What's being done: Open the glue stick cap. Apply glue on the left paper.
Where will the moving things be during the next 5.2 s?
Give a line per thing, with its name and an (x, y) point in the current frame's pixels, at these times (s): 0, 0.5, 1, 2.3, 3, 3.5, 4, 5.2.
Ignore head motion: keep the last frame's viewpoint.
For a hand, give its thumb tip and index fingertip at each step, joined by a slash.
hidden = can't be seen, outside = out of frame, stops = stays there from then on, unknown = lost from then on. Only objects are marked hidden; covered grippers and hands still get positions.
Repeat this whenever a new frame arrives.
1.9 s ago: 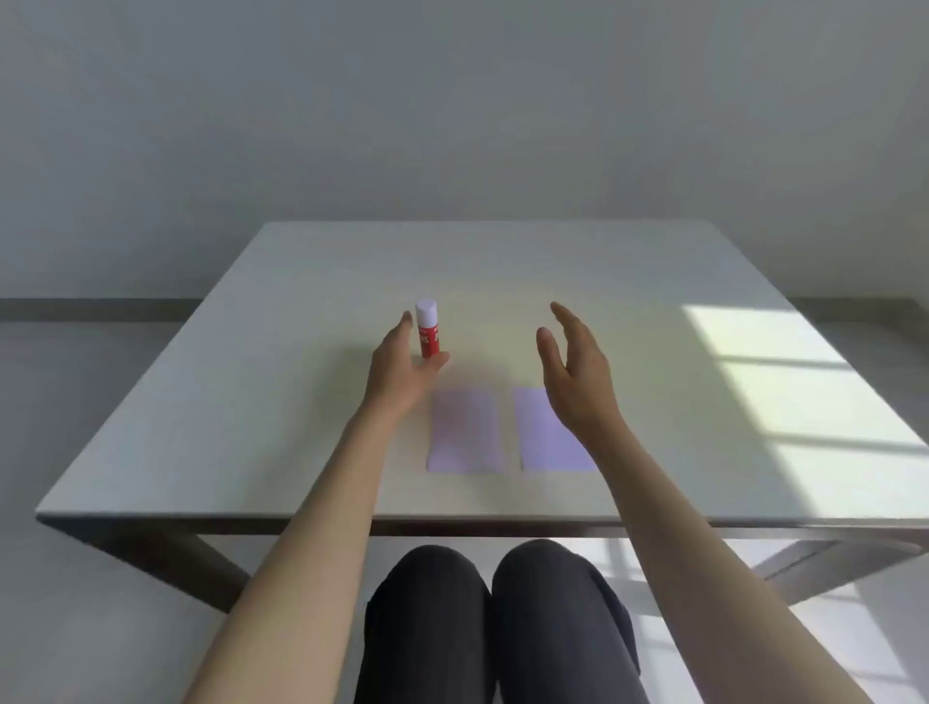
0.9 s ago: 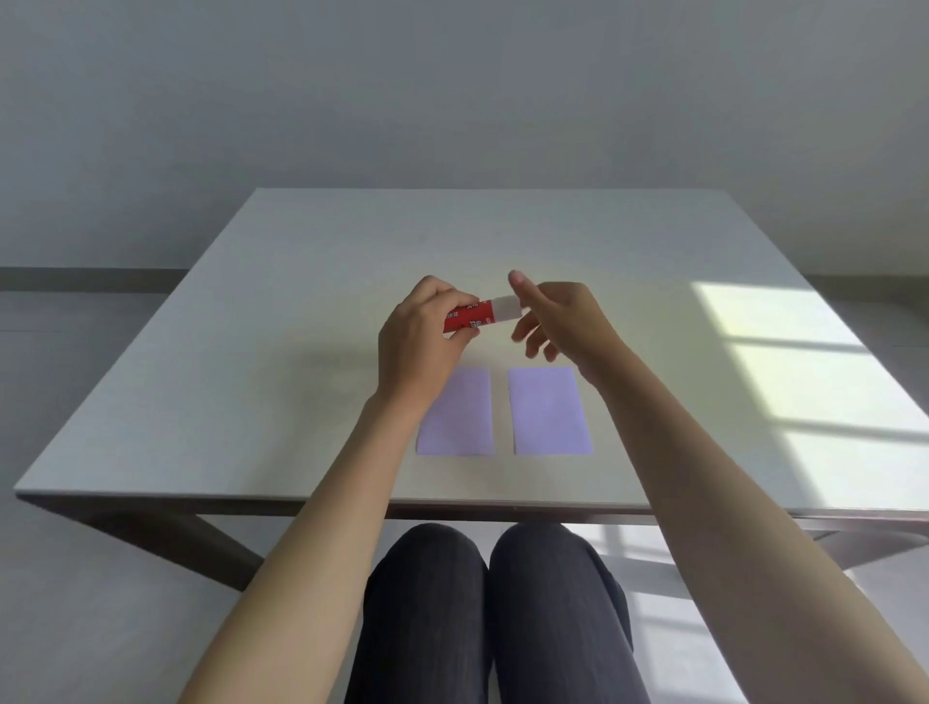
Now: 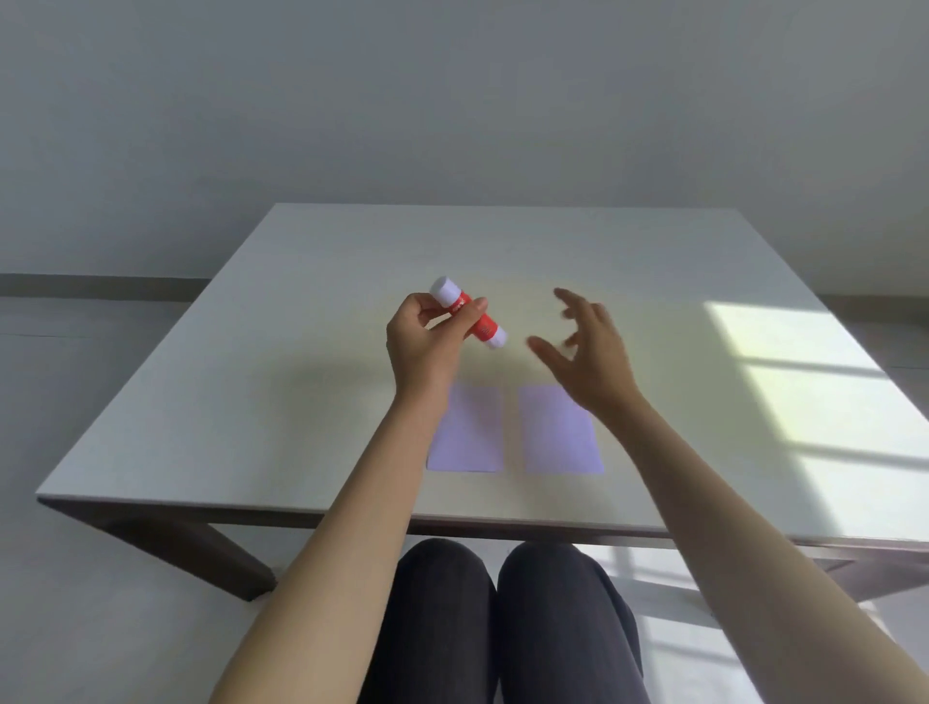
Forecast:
red and white glue stick: (470, 314) (515, 311) (511, 303) (522, 312) (468, 403) (484, 401) (498, 407) (494, 369)
left hand: (480, 303)/(459, 306) (524, 294)/(516, 290) (512, 286)/(513, 282) (479, 338)/(478, 294) (466, 453)/(437, 344) (464, 451)/(439, 356) (462, 454)/(447, 365) (461, 458)/(444, 365)
right hand: (535, 339)/(558, 293) (545, 301)/(531, 357) (543, 305)/(519, 324) (536, 307)/(530, 310) (457, 409)/(452, 396) (468, 401)/(468, 395) (477, 413)/(479, 412) (487, 360)/(496, 371)

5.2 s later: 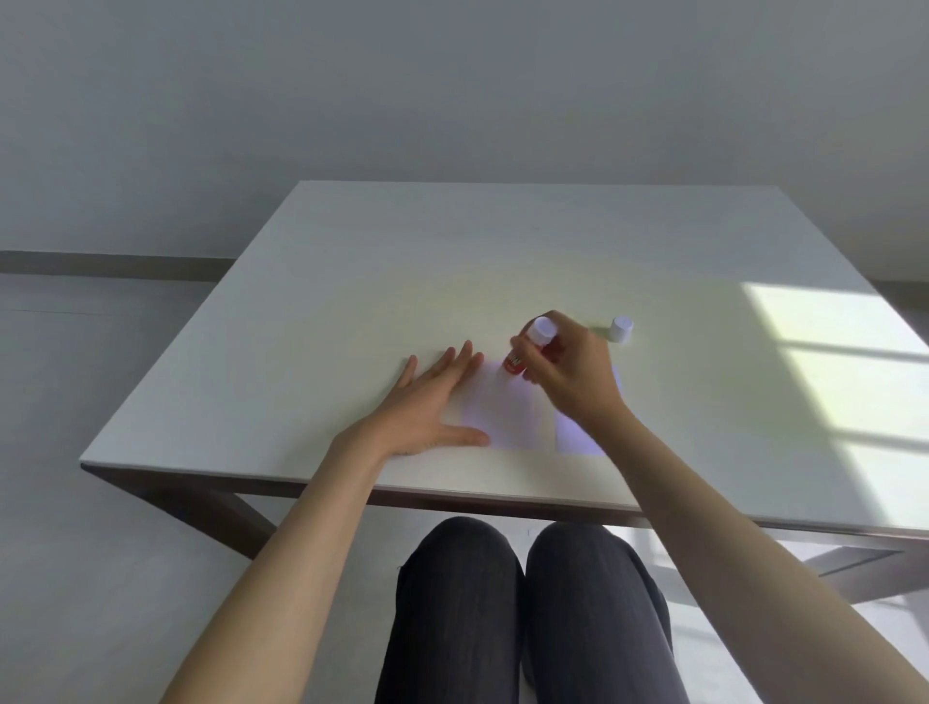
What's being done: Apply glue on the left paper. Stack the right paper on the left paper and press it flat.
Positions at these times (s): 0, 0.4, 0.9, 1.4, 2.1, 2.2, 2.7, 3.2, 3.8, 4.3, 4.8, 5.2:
red and white glue stick: (528, 347) (565, 342) (448, 269) (440, 305) stops
lavender paper with printed marks: (502, 406) (502, 406) (502, 406) (511, 403) (541, 352) (551, 350) (619, 367) (623, 394) (618, 404) (570, 403) (554, 406) (554, 406)
left hand: (491, 437)/(473, 344) (487, 386)/(463, 319) (457, 266)/(451, 287) (449, 305)/(441, 314) (450, 352)/(468, 378) (484, 363)/(501, 388) (551, 367)/(555, 379) (562, 390)/(553, 401) (561, 396)/(548, 352) (523, 423)/(523, 363) stops
right hand: (519, 338)/(528, 350) (580, 340)/(573, 346) (470, 400)/(475, 374) (446, 481)/(499, 443) (586, 377)/(579, 385) (589, 388)/(579, 388) (630, 390)/(624, 406) (627, 413)/(636, 428) (627, 424)/(635, 400) (570, 422)/(562, 373) (549, 399)/(561, 348) (544, 404)/(549, 349)

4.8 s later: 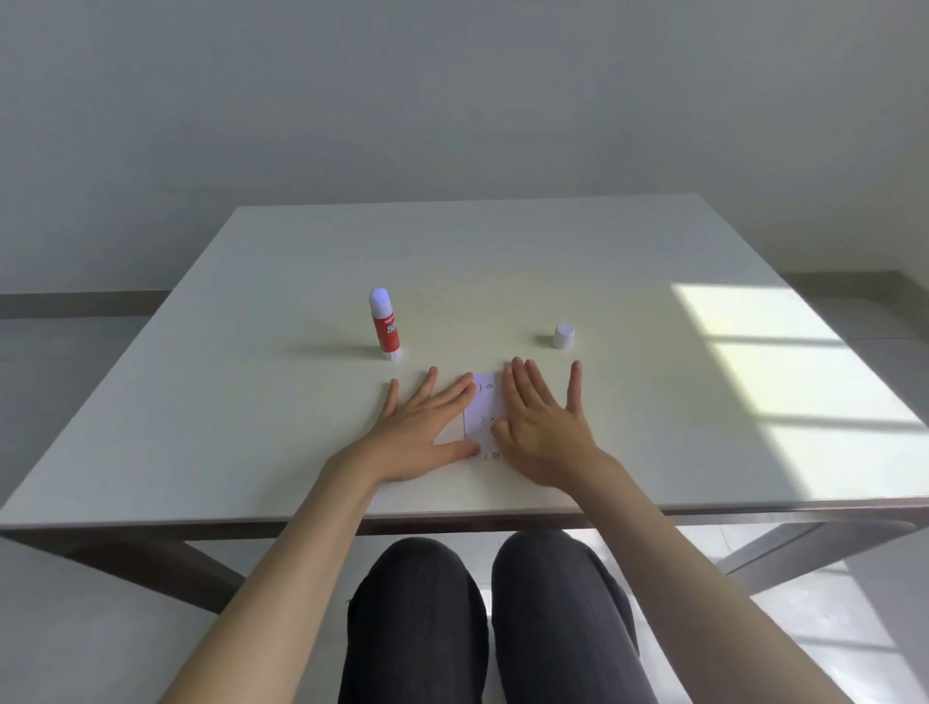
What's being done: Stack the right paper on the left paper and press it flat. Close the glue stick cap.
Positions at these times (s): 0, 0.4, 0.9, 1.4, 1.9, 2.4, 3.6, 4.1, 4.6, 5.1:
red and white glue stick: (386, 327) (386, 327) (386, 327) (386, 327) (386, 327) (386, 327) (463, 335) (459, 343) (466, 358) (437, 360)
white glue stick cap: (563, 337) (563, 337) (563, 337) (563, 337) (563, 337) (563, 337) (563, 337) (563, 337) (563, 337) (539, 340)
left hand: (477, 442)/(475, 378) (477, 442)/(474, 376) (477, 442)/(474, 377) (475, 444)/(472, 378) (474, 446)/(473, 379) (370, 339)/(351, 328) (476, 326)/(475, 317) (474, 332)/(471, 324) (496, 331)/(464, 356) (463, 364)/(453, 346)
right hand: (499, 410)/(507, 359) (494, 415)/(496, 361) (485, 470)/(466, 406) (516, 459)/(486, 403) (526, 415)/(510, 365) (520, 397)/(531, 340) (507, 349)/(460, 394) (507, 344)/(463, 386) (489, 400)/(496, 404) (569, 346)/(562, 316)

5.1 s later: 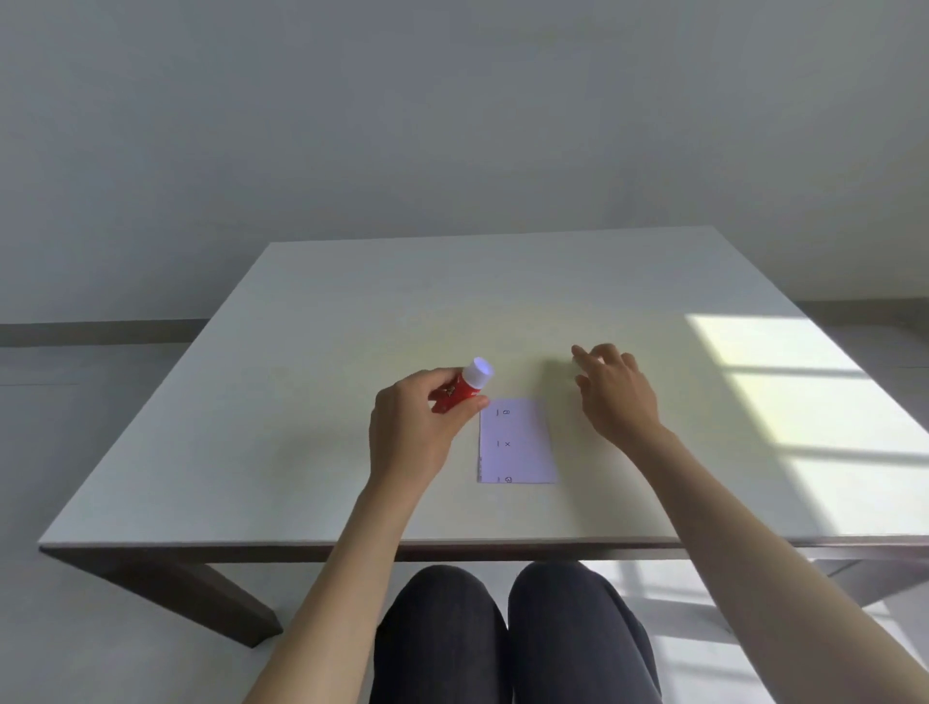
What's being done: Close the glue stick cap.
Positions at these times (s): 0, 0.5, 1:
red and white glue stick: (459, 389) (460, 392) (458, 413)
white glue stick cap: (555, 371) (526, 376) (488, 402)
left hand: (484, 393)/(475, 376) (488, 400)/(471, 387) (488, 422)/(461, 403)
right hand: (587, 375)/(579, 346) (535, 383)/(526, 363) (484, 391)/(507, 415)

